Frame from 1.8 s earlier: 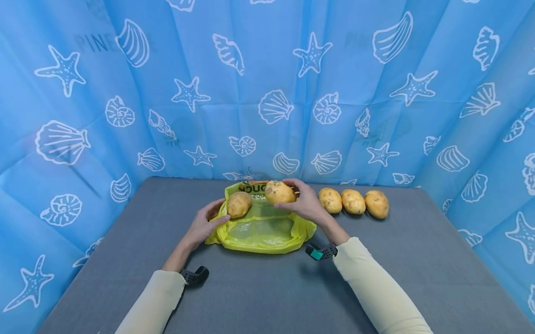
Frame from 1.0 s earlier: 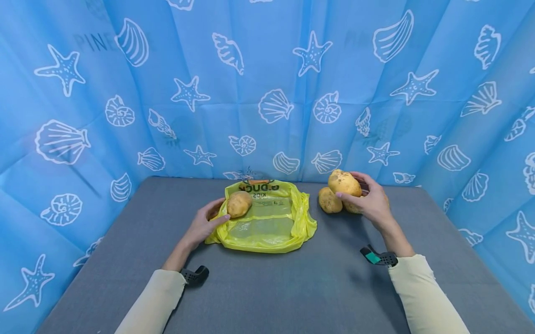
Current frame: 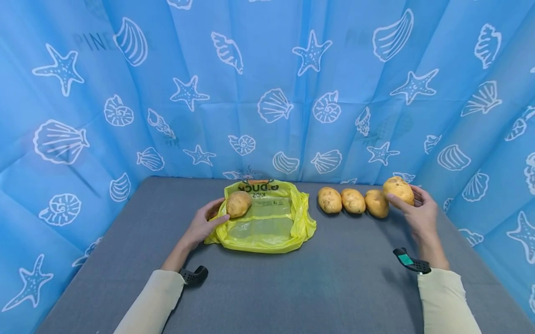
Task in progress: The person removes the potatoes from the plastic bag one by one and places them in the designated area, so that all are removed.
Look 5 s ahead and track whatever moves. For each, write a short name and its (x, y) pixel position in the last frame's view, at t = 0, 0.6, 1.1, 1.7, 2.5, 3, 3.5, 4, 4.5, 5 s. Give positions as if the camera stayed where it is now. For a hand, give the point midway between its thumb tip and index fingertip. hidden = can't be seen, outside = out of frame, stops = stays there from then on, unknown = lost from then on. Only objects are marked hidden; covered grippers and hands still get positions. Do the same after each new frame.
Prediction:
yellow potato: (399, 192) (405, 204) (401, 204) stops
right hand: (407, 189) (416, 202) (412, 202) (412, 202) (419, 200) (413, 188) (384, 180) (342, 184) (300, 185) (268, 190)

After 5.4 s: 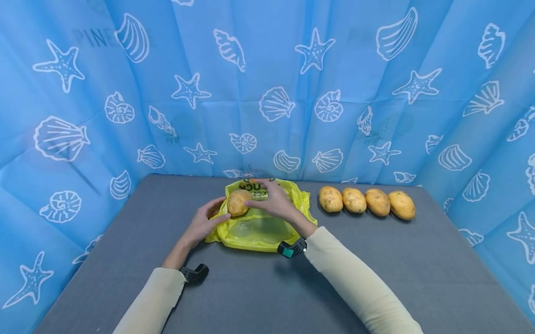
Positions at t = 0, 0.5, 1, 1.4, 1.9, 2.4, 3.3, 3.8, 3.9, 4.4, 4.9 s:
brownish yellow potato: (239, 202) (240, 202) (240, 203) (243, 206) (243, 206) (244, 204) (251, 198) (282, 192) (289, 191) (327, 191) (345, 190)
right hand: (253, 191) (247, 195) (245, 197) (249, 201) (245, 201) (250, 200) (254, 197) (285, 191) (293, 190) (332, 189) (352, 187)

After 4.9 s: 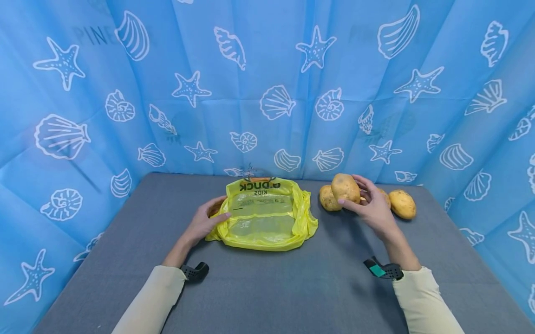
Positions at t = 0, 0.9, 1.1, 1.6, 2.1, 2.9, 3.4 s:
brownish yellow potato: (345, 189) (393, 185) (407, 187) (428, 193) (427, 203) stops
right hand: (353, 186) (399, 181) (413, 181) (436, 188) (437, 197) stops

